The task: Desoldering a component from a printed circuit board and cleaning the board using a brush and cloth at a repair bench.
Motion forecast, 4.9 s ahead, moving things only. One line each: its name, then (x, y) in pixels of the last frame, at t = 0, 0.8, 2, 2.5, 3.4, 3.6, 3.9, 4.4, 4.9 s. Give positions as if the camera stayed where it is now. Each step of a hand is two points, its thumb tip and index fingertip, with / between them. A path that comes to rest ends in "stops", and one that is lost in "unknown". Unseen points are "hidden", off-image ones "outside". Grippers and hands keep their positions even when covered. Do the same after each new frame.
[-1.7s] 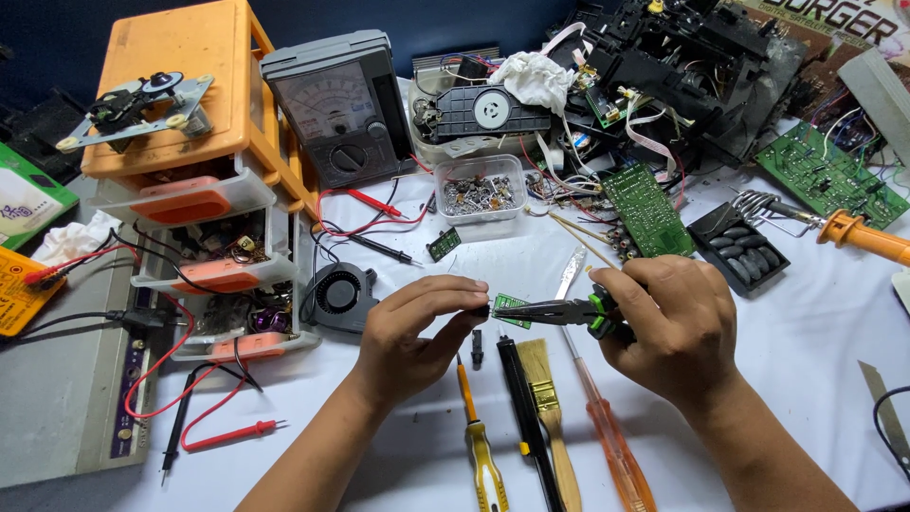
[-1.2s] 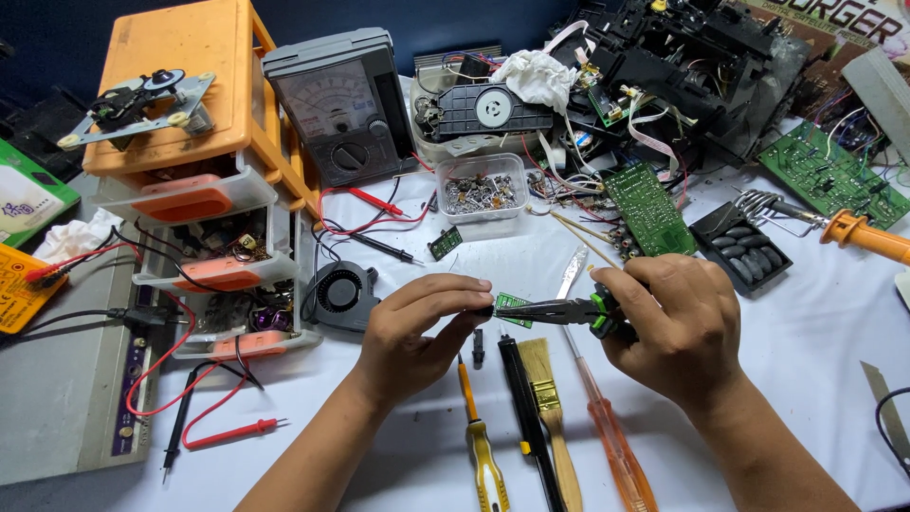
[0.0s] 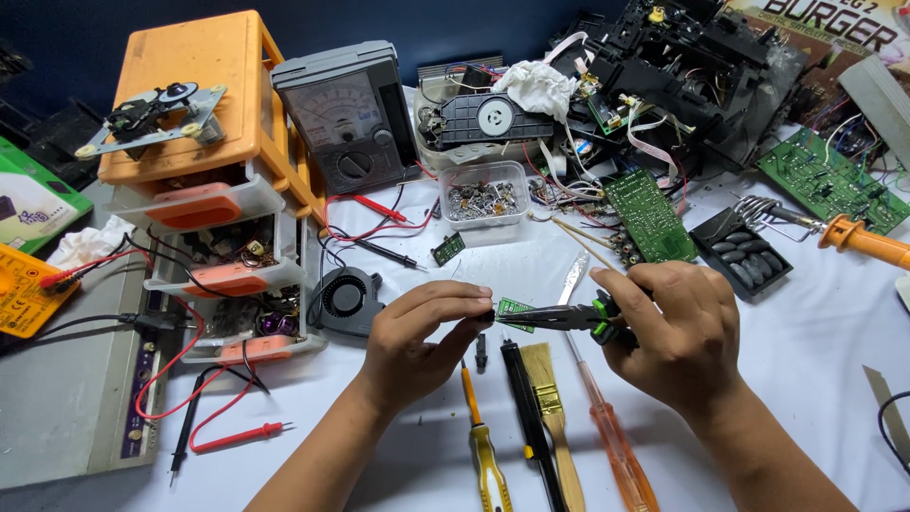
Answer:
right hand: (608, 300)/(597, 275) (614, 300)/(604, 293) (625, 294)/(601, 282) (625, 295)/(601, 280) (609, 298)/(602, 279) (627, 299)/(606, 268) (620, 309)/(598, 273) (609, 306)/(596, 277) (630, 306)/(609, 299)

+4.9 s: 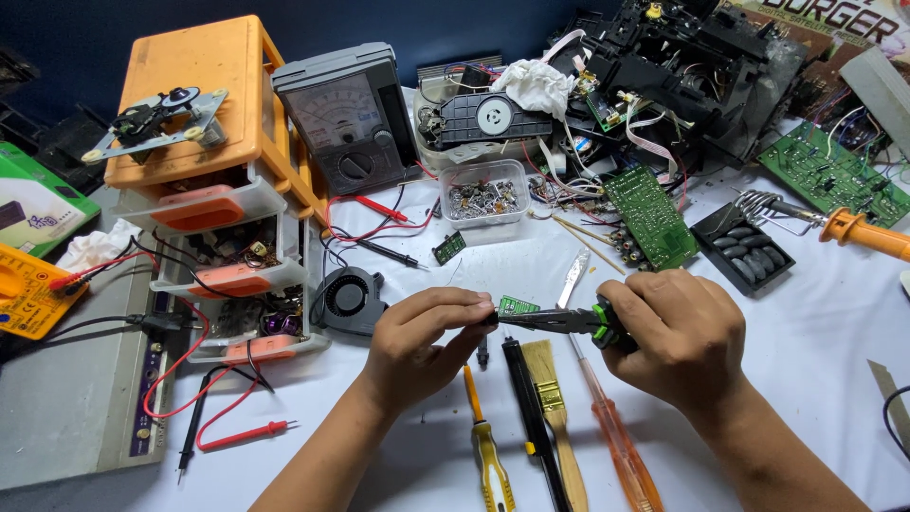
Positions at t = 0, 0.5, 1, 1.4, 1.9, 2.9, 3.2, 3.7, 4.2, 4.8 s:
green and black needle-nose pliers: (580, 321) (581, 319) (578, 324) (587, 303) (580, 304) (577, 309) (578, 310) (583, 317) (581, 308) (588, 297)
small black component with pins: (491, 320) (492, 322) (488, 318) (480, 307) (473, 290) (488, 306) (490, 309) (493, 317) (487, 309) (477, 297)
left hand: (488, 324)/(489, 314) (488, 327)/(494, 314) (487, 321)/(492, 312) (482, 311)/(486, 297) (472, 305)/(468, 275) (490, 312)/(495, 297) (490, 313)/(498, 300) (495, 319)/(500, 309) (489, 313)/(494, 301) (479, 304)/(483, 289)
right hand: (628, 301)/(607, 295) (623, 295)/(600, 283) (599, 302)/(600, 296) (623, 297)/(603, 266) (622, 299)/(596, 264) (614, 298)/(592, 271) (609, 294)/(593, 274) (608, 295)/(608, 292) (607, 297)/(597, 272) (623, 290)/(606, 266)

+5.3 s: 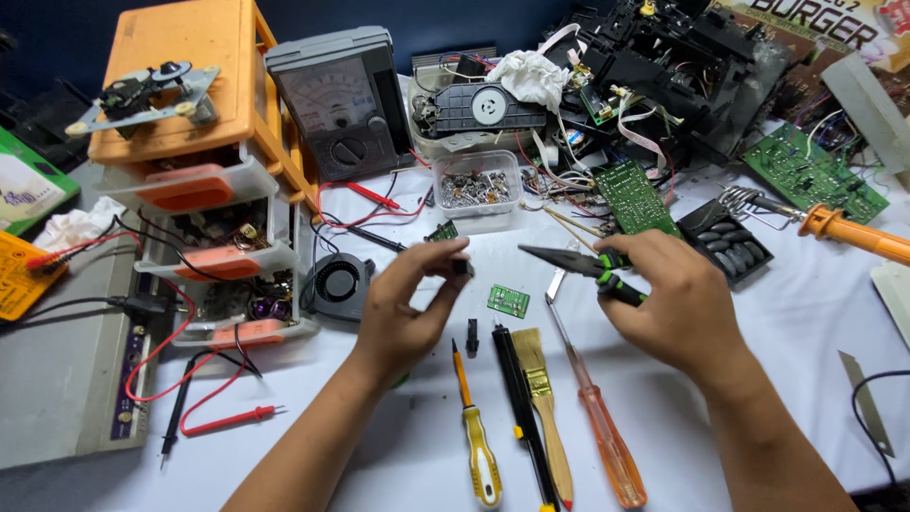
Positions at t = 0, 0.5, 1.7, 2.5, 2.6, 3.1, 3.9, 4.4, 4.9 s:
green and black needle-nose pliers: (593, 266) (658, 333) (663, 346) stops
small black component with pins: (462, 266) (481, 276) hidden hidden hidden (435, 300) stops
small green circuit board: (508, 300) (508, 300) (507, 302) (502, 284) (493, 276) (447, 263) (442, 273) (464, 269) (493, 274)
screwdriver with translucent orange handle: (590, 394) (590, 394) (590, 394) (590, 398) (610, 388) (677, 349) (623, 364) stops
shiny silver cutter blade: (557, 280) (557, 280) (557, 280) (557, 280) (564, 267) (618, 292) stops
left hand: (461, 274)/(468, 242) (480, 290)/(484, 270) (484, 296)/(509, 280) (491, 284)/(510, 267) (486, 279)/(503, 266) (438, 268)/(443, 259) (434, 282)/(435, 260) (458, 276)/(467, 253) (490, 270)/(495, 249)
right hand: (612, 285)/(600, 243) (642, 355)/(675, 326) (714, 369)/(708, 342) (593, 424)/(588, 368) (608, 405)/(600, 359) (670, 368)/(669, 309) (616, 379)/(626, 332) (505, 435)/(501, 395) (619, 411)/(614, 386)

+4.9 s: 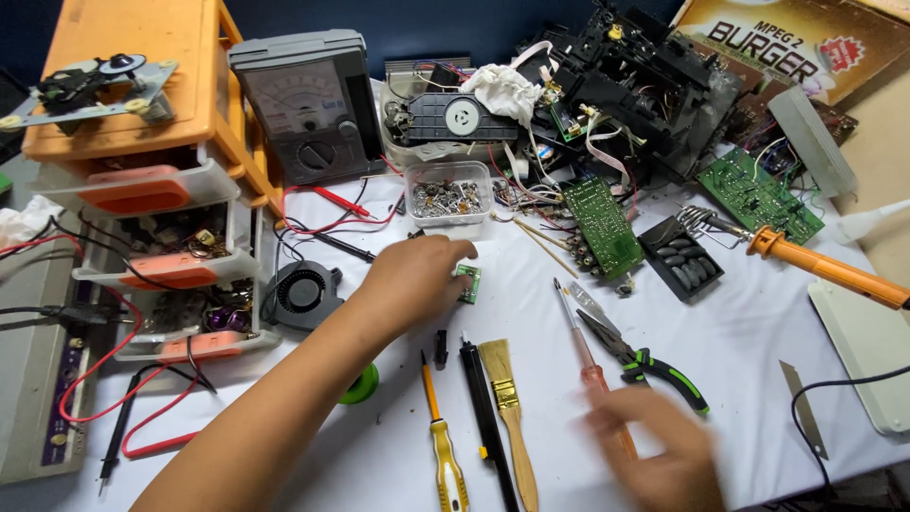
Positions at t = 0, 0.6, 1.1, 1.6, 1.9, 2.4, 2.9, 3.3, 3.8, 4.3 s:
small green circuit board: (466, 283) (467, 284) (467, 282) (464, 284) (484, 242) (448, 258) (448, 247) (449, 255) (453, 262) (454, 263)
orange soldering iron: (768, 242) (768, 242) (802, 251) outside outside (676, 230) (642, 257) (621, 277) (602, 289) (593, 294)
left hand: (465, 279)/(470, 258) (457, 296)/(486, 261) (452, 290)/(478, 264) (455, 289)/(455, 270) (472, 246)/(468, 234) (443, 283)/(440, 239) (449, 269)/(441, 228) (447, 276)/(441, 228) (451, 282)/(449, 241) (453, 283)/(451, 244)
right hand: (588, 421)/(584, 397) (842, 275)/(843, 258) (862, 258)/(843, 252) outside outside (701, 245)/(700, 230) (668, 271)/(663, 255) (641, 290)/(644, 273) (621, 303)/(622, 287) (614, 308)/(614, 294)

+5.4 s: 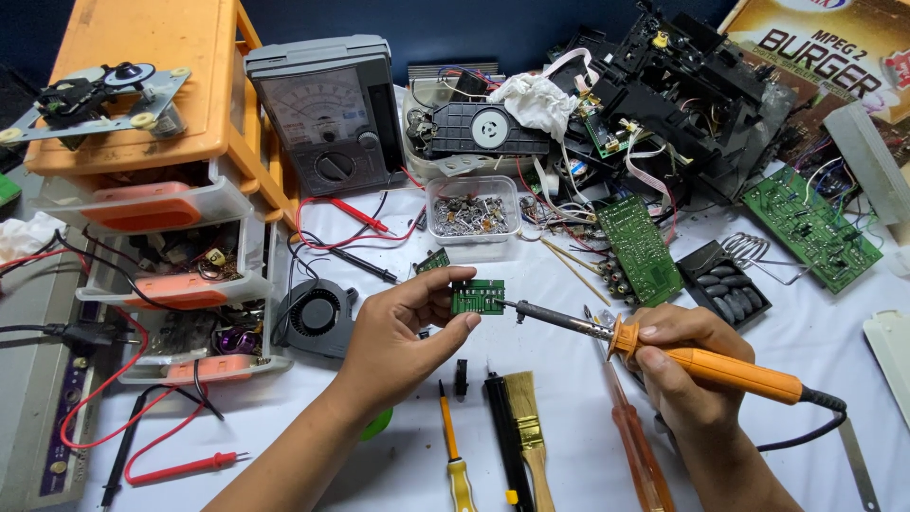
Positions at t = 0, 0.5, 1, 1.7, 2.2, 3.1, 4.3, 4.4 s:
orange soldering iron: (624, 338) (643, 335) (631, 335) (630, 335) (640, 338) (626, 341) (631, 339) (632, 336)
right hand: (647, 354)/(649, 338) (667, 350)/(668, 337) (655, 350)/(655, 337) (653, 347)/(656, 337) (666, 352)/(666, 340) (650, 355)/(652, 342) (656, 352)/(658, 342) (658, 352)/(659, 339)

